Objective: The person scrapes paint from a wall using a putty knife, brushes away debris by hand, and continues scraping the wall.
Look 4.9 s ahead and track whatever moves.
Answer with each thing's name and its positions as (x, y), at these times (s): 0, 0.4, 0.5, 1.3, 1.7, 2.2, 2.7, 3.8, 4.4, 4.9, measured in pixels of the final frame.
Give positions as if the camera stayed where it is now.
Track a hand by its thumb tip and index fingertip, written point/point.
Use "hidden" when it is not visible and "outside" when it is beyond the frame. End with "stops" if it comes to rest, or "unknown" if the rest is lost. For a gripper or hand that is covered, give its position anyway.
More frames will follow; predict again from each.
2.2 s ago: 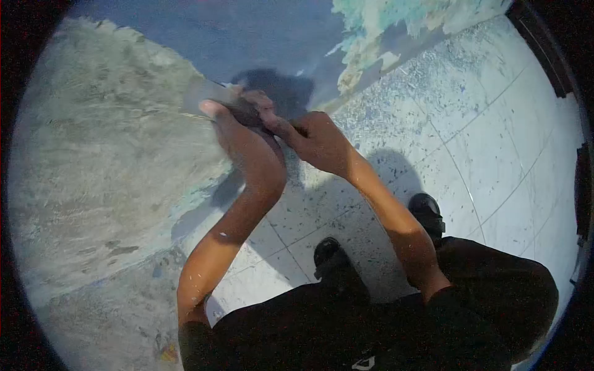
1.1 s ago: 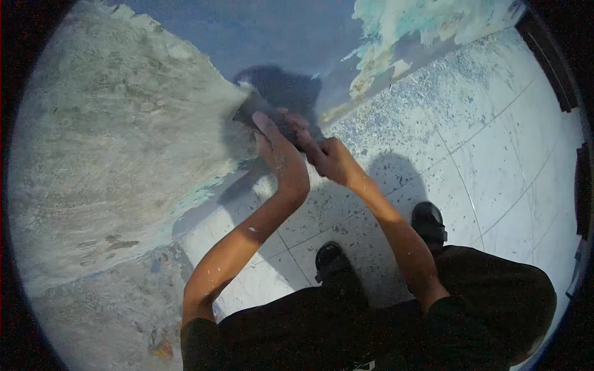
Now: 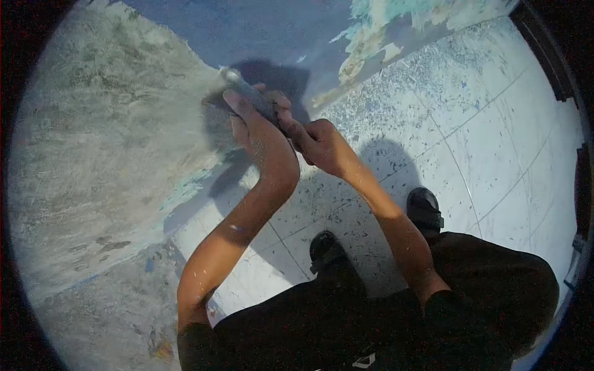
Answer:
metal putty knife: (253, 98) (255, 105) (250, 99) (254, 100) (254, 98) (247, 92) (252, 100) (232, 90) (245, 98) (236, 88)
left hand: (224, 95)/(263, 92) (227, 98)/(263, 96) (216, 92)/(255, 91) (231, 96)/(267, 98) (233, 97)/(269, 98) (223, 91)/(262, 92) (227, 100)/(260, 100) (193, 87)/(241, 80) (222, 101)/(261, 98) (212, 93)/(251, 86)
right hand: (287, 126)/(306, 157) (282, 128)/(297, 156) (282, 124)/(298, 153) (284, 126)/(298, 155) (289, 128)/(305, 160) (281, 120)/(298, 153) (285, 127)/(301, 156) (260, 109)/(283, 141) (277, 127)/(284, 150) (271, 121)/(279, 136)

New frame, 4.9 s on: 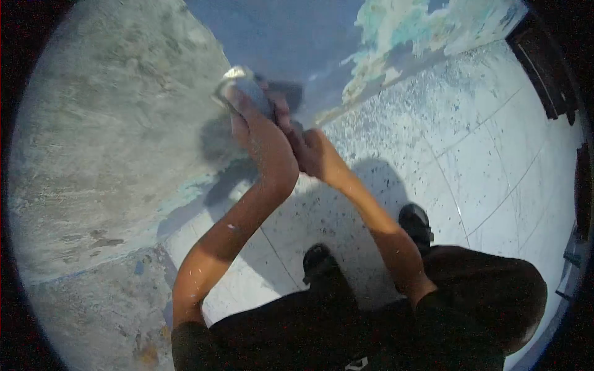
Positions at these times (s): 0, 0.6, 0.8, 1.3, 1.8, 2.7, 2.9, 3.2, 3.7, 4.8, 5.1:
metal putty knife: (255, 97) (254, 99) (251, 96) (251, 106) (255, 109) (240, 86) (260, 102) (244, 82) (268, 107) (232, 40) (262, 114)
left hand: (237, 98)/(271, 96) (232, 100)/(269, 99) (231, 98)/(266, 94) (226, 102)/(262, 99) (232, 106)/(267, 106) (218, 87)/(262, 86) (242, 100)/(274, 102) (217, 79)/(259, 89) (255, 107)/(278, 115) (218, 61)/(252, 69) (263, 115)/(272, 121)
right hand: (284, 131)/(287, 146) (284, 134)/(297, 169) (284, 127)/(296, 164) (272, 129)/(281, 157) (291, 149)/(290, 175) (281, 131)/(291, 162) (292, 144)/(298, 172) (284, 125)/(294, 160) (293, 142)/(302, 172) (265, 123)/(275, 142) (288, 155)/(289, 183)

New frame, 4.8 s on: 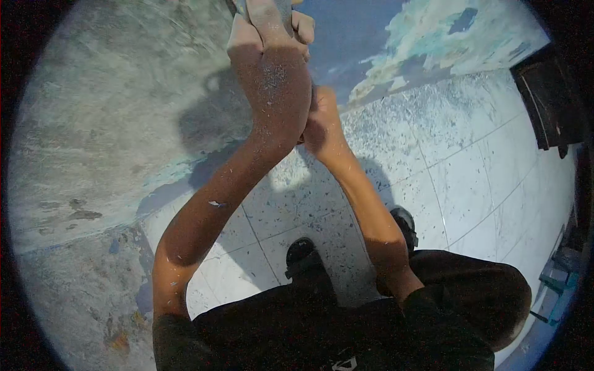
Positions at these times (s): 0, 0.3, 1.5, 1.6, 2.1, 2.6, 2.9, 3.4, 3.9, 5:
metal putty knife: (281, 11) (279, 95) (284, 77) (284, 80) (282, 78) (283, 85) (285, 87) (322, 100) hidden (283, 120)
left hand: (274, 23)/(297, 43) (285, 94)/(288, 104) (273, 77)/(306, 88) (275, 83)/(305, 91) (276, 77)/(305, 88) (273, 74)/(304, 84) (273, 76)/(304, 87) (303, 102)/(286, 72) (313, 150)/(312, 148) (273, 106)/(297, 115)
right hand: (288, 102)/(294, 123) (295, 141)/(291, 171) (314, 127)/(314, 159) (316, 132)/(315, 166) (314, 126)/(317, 161) (312, 124)/(314, 162) (311, 123)/(316, 161) (341, 124)/(325, 160) unknown

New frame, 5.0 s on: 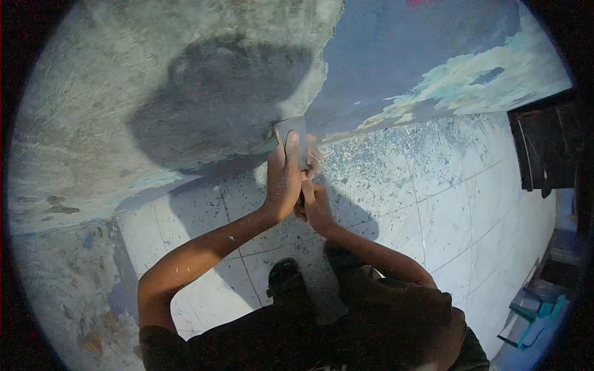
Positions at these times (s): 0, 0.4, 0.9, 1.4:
metal putty knife: (296, 146) (296, 137) (299, 125) (296, 131)
left hand: (294, 132)/(313, 143) (295, 120)/(311, 151) (299, 114)/(313, 143) (299, 120)/(314, 147)
right hand: (303, 178)/(301, 204) (297, 173)/(296, 192) (305, 166)/(297, 188) (303, 167)/(294, 194)

